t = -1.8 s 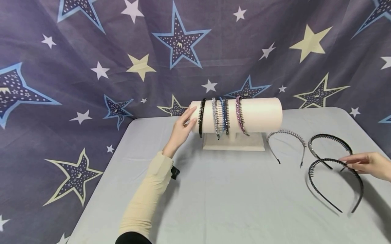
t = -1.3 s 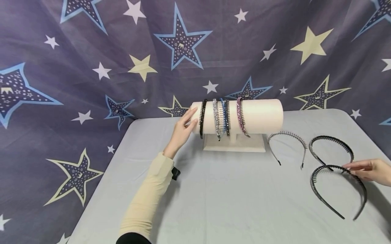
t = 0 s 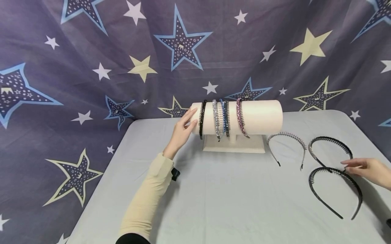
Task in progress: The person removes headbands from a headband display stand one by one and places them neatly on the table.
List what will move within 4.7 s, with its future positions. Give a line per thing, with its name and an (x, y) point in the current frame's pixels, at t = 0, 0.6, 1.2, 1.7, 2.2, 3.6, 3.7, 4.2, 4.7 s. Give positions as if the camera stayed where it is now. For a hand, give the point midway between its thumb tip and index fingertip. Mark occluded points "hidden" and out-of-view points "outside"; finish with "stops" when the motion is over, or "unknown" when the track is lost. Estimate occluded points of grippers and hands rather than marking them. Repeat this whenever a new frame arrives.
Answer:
pink beaded headband: (240, 117) (240, 117) (240, 117) (240, 117) (240, 117) (239, 114) (239, 114) (242, 112) (249, 110)
right hand: (336, 167) (306, 146) (277, 134) (262, 130) (248, 125) (232, 120) (232, 121) (236, 121) (244, 118)

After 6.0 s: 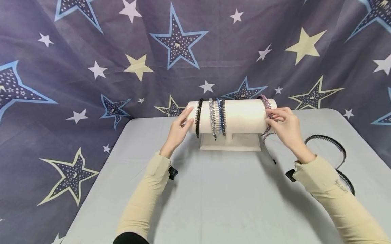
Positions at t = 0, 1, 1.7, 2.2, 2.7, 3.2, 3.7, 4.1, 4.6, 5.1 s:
pink beaded headband: (268, 108) (283, 106) (294, 106) (296, 117) (289, 131) (285, 141) (281, 149) (279, 154) (278, 159) (278, 163)
right hand: (262, 115) (276, 114) (291, 119) (299, 128) (296, 139) (295, 149) (293, 156) (290, 161) (287, 165) (288, 169)

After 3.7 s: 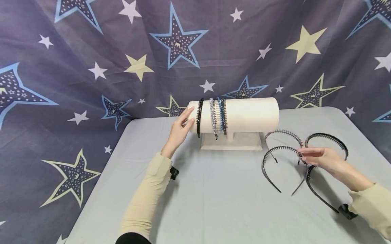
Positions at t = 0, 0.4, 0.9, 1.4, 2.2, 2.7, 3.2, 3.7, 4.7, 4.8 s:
pink beaded headband: (283, 148) (281, 152) (280, 157) (280, 162) (279, 165) (268, 193) stops
right hand: (295, 154) (292, 160) (289, 164) (290, 168) (289, 167) (275, 154) (254, 143) (242, 134) (224, 123) (223, 123)

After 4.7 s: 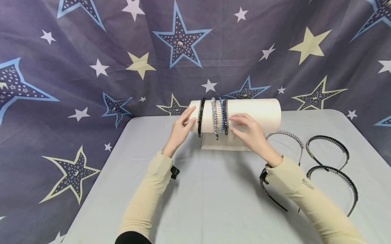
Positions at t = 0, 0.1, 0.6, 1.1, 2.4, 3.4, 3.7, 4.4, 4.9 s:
dark beaded headband: (227, 117) (227, 117) (226, 116) (226, 115) (230, 114) (245, 114) (250, 114) (263, 113) (271, 112)
right hand: (226, 124) (224, 123) (221, 120) (218, 118) (225, 116) (238, 115) (243, 114) (255, 114) (263, 115)

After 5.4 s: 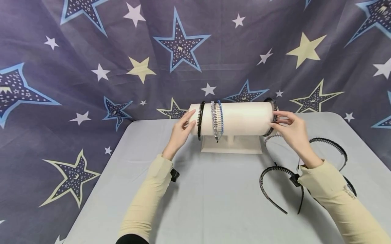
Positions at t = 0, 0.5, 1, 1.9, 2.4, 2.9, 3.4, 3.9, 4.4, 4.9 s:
dark beaded headband: (276, 115) (281, 115) (287, 113) (295, 115) (295, 119) (293, 123) (288, 129) (278, 135) (264, 142) (250, 148)
right hand: (267, 118) (272, 119) (278, 118) (287, 123) (289, 127) (290, 131) (289, 137) (283, 144) (272, 150) (259, 154)

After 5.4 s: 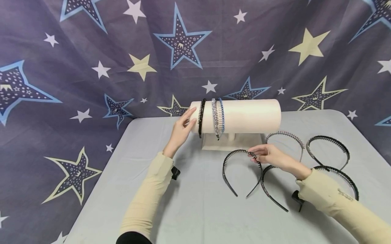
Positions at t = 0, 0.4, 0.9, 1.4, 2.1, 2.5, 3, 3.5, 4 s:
dark beaded headband: (242, 151) (240, 154) (239, 156) (238, 157) (238, 160) stops
right hand: (249, 155) (247, 157) (246, 158) (245, 160) (243, 163) (241, 164) (242, 162) (243, 154) (250, 141)

